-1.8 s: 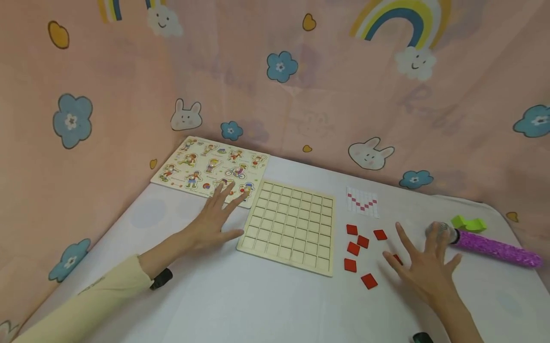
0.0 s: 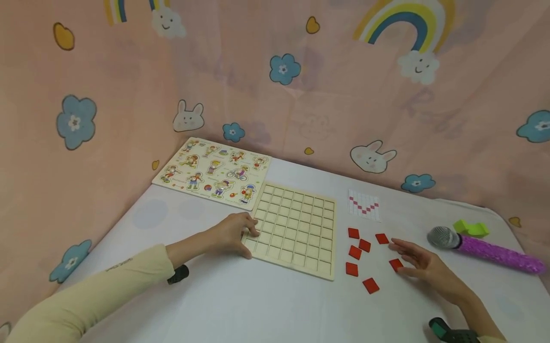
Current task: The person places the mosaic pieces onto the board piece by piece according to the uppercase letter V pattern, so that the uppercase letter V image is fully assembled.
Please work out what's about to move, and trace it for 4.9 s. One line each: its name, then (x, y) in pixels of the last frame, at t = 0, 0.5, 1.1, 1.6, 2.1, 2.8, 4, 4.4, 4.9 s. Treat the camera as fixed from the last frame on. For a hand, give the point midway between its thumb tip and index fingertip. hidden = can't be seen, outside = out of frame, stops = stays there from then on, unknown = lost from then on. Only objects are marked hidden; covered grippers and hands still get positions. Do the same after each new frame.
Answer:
red square mosaic tile: (396, 265) (396, 265) (395, 263) (395, 263) (394, 260) (395, 259) (379, 254) (371, 252) (362, 250)
right hand: (400, 252) (402, 258) (399, 258) (406, 258) (405, 255) (407, 255) (392, 251) (384, 249) (375, 246)

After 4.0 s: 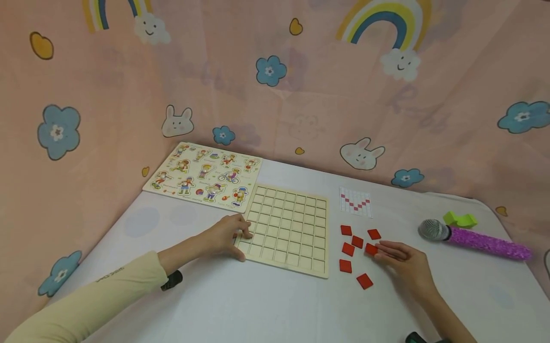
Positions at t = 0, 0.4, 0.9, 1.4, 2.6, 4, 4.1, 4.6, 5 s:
red square mosaic tile: (371, 250) (364, 248) (354, 246) (343, 246) (308, 242) (286, 245) stops
right hand: (384, 246) (377, 244) (367, 242) (354, 242) (320, 239) (298, 242) stops

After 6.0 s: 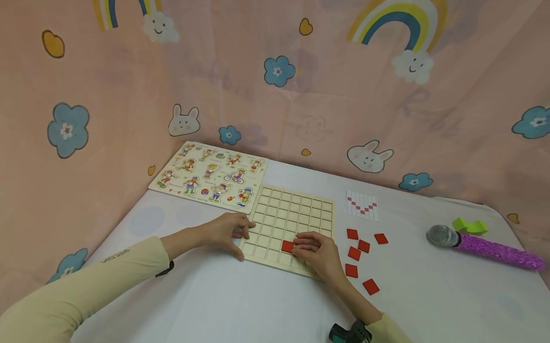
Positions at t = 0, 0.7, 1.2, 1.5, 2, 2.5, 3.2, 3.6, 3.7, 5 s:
red square mosaic tile: (381, 238) (381, 238) (381, 238) (381, 238) (381, 238) (381, 238) (381, 239) (380, 241) (379, 240) (337, 237)
right hand: (302, 243) (317, 241) (338, 240) (352, 238) (381, 236) (391, 235) (392, 235) (391, 238) (391, 238) (349, 236)

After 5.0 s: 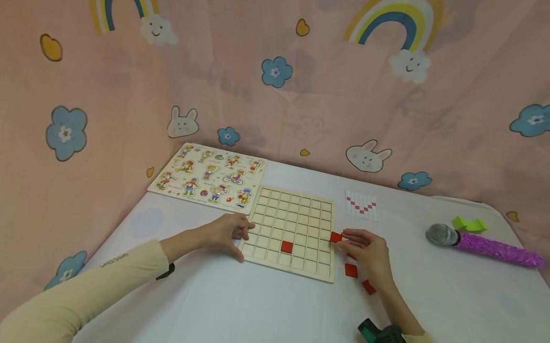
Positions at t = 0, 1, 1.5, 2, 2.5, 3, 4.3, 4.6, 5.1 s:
red square mosaic tile: (336, 237) (297, 236) (285, 235) (282, 234) (279, 233) stops
right hand: (348, 236) (308, 234) (297, 233) (293, 231) (290, 231) (291, 231) (319, 235) (339, 235) (372, 238)

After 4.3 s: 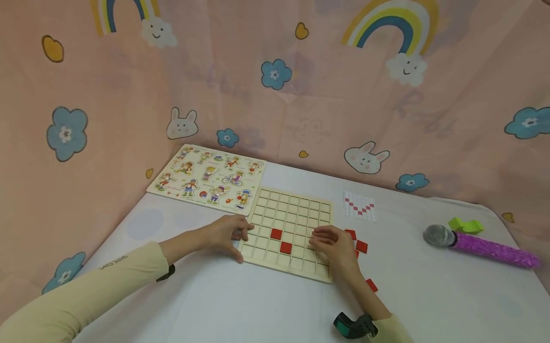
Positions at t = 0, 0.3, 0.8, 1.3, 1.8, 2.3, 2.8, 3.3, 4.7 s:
red square mosaic tile: (362, 247) (362, 247) (362, 247) (362, 246) (362, 246) (365, 244) (366, 242) (355, 238) (309, 224)
right hand: (318, 235) (338, 236) (370, 238) (374, 244) (373, 244) (377, 242) (377, 240) (368, 235) (322, 222)

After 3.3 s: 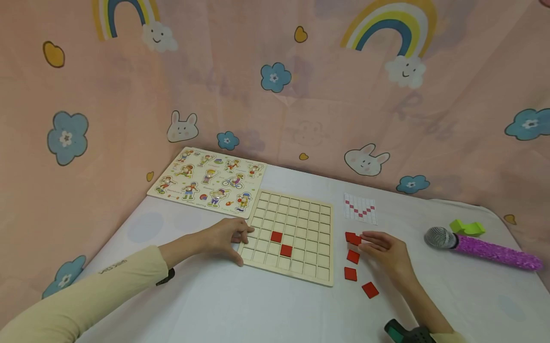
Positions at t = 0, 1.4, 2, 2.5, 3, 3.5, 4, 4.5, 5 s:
red square mosaic tile: (355, 240) (309, 227) (293, 224) (284, 224) (279, 225) (275, 225) (272, 224) stops
right hand: (368, 237) (322, 225) (306, 222) (296, 223) (290, 223) (287, 222) (284, 222) stops

